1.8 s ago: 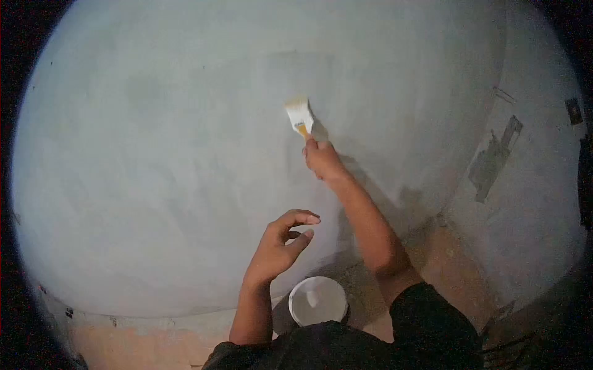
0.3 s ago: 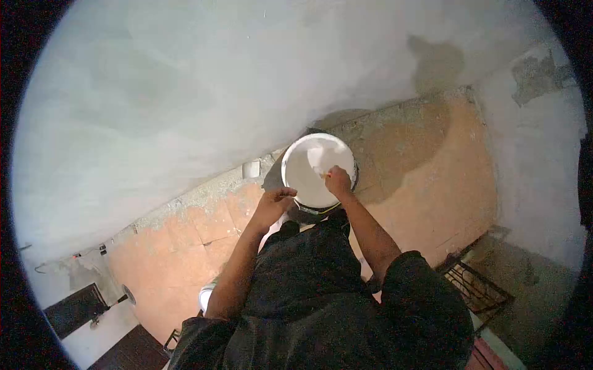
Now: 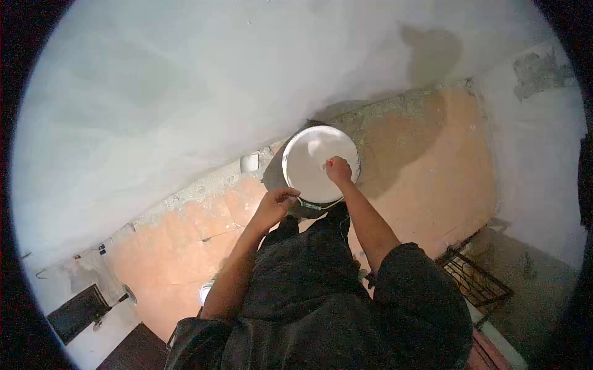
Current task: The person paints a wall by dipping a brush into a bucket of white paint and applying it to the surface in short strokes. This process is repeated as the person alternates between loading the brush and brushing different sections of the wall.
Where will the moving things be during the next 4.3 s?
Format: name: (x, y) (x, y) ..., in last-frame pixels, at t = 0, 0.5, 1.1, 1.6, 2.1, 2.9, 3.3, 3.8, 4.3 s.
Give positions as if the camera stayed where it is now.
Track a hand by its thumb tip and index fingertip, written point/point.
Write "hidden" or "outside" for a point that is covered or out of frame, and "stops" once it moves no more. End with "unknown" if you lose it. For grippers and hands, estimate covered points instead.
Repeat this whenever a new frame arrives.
paintbrush with yellow-orange handle: (325, 166) (326, 167) (332, 170) (336, 160) (337, 159) (340, 165) stops
left hand: (295, 199)/(298, 194) (294, 203)/(298, 199) (298, 191)/(301, 187) (305, 183)/(311, 179) (308, 184)/(314, 179) (317, 192)/(322, 186) stops
right hand: (326, 162)/(330, 163) (324, 165)/(329, 166) (336, 182)/(337, 184) (344, 172)/(347, 169) (344, 169)/(345, 162) (352, 174)/(351, 169) stops

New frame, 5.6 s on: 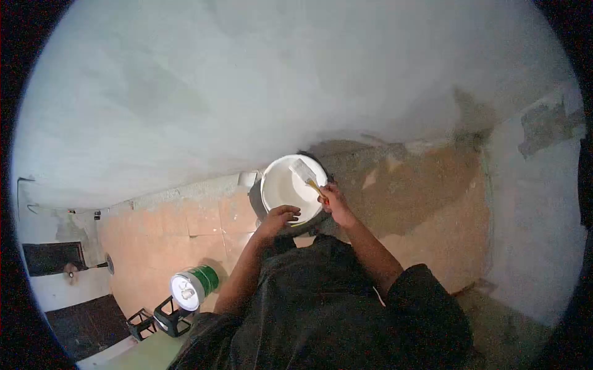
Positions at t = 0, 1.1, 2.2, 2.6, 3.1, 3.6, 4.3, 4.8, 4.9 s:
paintbrush with yellow-orange handle: (309, 179) (280, 75) outside hidden hidden outside hidden outside outside
left hand: (291, 214)/(298, 211) (152, 216)/(151, 202) (142, 205)/(136, 182) (159, 233)/(156, 213) (164, 237)/(160, 217) (168, 227)/(166, 206) (177, 236)/(174, 221) (156, 284)/(150, 273) (154, 278)/(148, 266)
right hand: (322, 187)/(323, 192) (315, 110)/(333, 102) outside unknown

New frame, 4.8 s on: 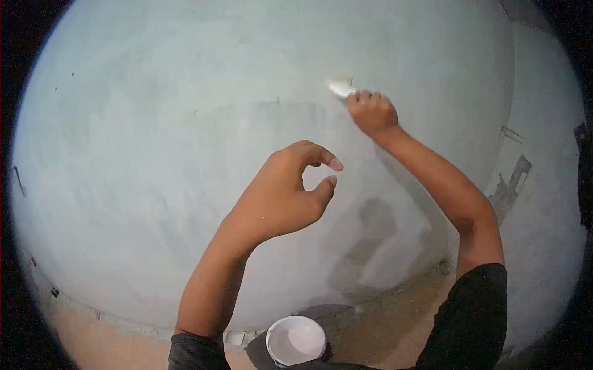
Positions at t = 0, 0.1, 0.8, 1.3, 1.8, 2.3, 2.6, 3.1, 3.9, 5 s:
paintbrush with yellow-orange handle: (347, 92) (343, 109) (360, 29) (348, 86) (355, 64) (359, 42) (344, 109) (361, 39) (350, 124) (359, 19)
left hand: (330, 179)/(332, 168) (330, 175)/(333, 164) (344, 187)/(344, 178) (340, 188)/(342, 180) (348, 189)/(351, 181) (348, 190)/(351, 180) (348, 187)/(351, 178) (350, 190)/(352, 181) (346, 187)/(349, 177) (339, 194)/(344, 182)
right hand: (360, 103)/(363, 105) (359, 117)/(361, 119) (369, 29)/(373, 29) (362, 92)/(364, 95) (363, 55)/(368, 49) (369, 52)/(371, 57) (357, 118)/(362, 122) (365, 30)/(368, 28) (359, 134)/(363, 144) (367, 30)/(371, 28)

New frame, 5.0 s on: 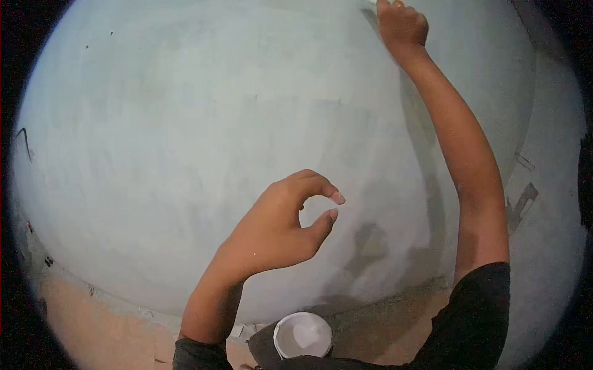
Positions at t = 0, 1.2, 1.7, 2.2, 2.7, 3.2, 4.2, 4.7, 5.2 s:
paintbrush with yellow-orange handle: (373, 3) (359, 51) (351, 74) (333, 148) (363, 65) (365, 97) (362, 71) (348, 145) (348, 179)
left hand: (330, 215)/(338, 201) (333, 217)/(341, 203) (334, 214)/(341, 201) (332, 215)/(341, 203) (338, 220)/(348, 206) (341, 223)/(350, 209) (331, 218)/(340, 206) (337, 214)/(348, 203) (322, 231)/(333, 220)
right hand: (384, 15)/(388, 13) (363, 34)/(368, 27) (361, 85)/(359, 100) (343, 158)/(350, 162) (371, 60)/(380, 46) (374, 109)/(372, 123) (367, 73)/(384, 70) (350, 148)/(345, 172) (351, 173)/(345, 179)

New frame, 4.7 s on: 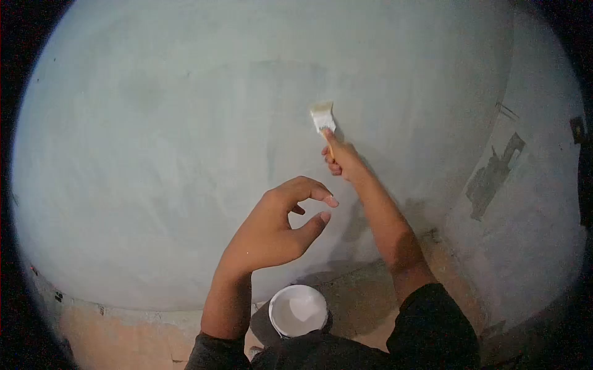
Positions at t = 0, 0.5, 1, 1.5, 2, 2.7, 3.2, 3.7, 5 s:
paintbrush with yellow-orange handle: (325, 125) (328, 160) (334, 52) (318, 180) (330, 282) (314, 292) (310, 294) (311, 294) (321, 289)
left hand: (324, 215)/(333, 203) (311, 229)/(320, 218) (307, 235)/(316, 222) (296, 269)/(302, 263) (292, 277)/(294, 276) (294, 282)/(295, 283) (286, 290)/(288, 290) (284, 284)/(286, 286) (308, 288)/(309, 291)
right hand: (328, 129)/(325, 153) (331, 153)/(325, 160) (339, 56)/(333, 72) (322, 185)/(321, 200) (332, 287)/(336, 293) (314, 291)/(318, 293) (309, 296)/(313, 300) (309, 295)/(314, 301) (331, 297)/(336, 297)

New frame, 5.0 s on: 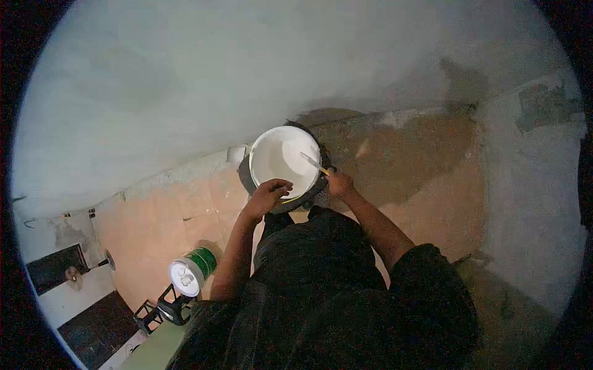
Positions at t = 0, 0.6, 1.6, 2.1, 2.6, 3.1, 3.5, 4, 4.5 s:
paintbrush with yellow-orange handle: (316, 165) (316, 165) (318, 168) (312, 155) (318, 130) (299, 84) (287, 66) (319, 68) (295, 58)
left hand: (286, 188)/(290, 186) (288, 182)/(292, 182) (290, 185)/(295, 182) (292, 184)/(299, 180) (290, 179)/(295, 178) (271, 161)/(278, 156) (282, 171)/(290, 164) (278, 180)/(285, 175) (291, 179)/(299, 175)
right hand: (325, 176)/(331, 176) (326, 177)/(330, 173) (323, 178)/(327, 178) (320, 160)/(316, 164) (317, 148)/(316, 144) (305, 103)/(301, 106) (291, 90)/(288, 95) (323, 81)/(315, 92) (296, 67)/(295, 85)

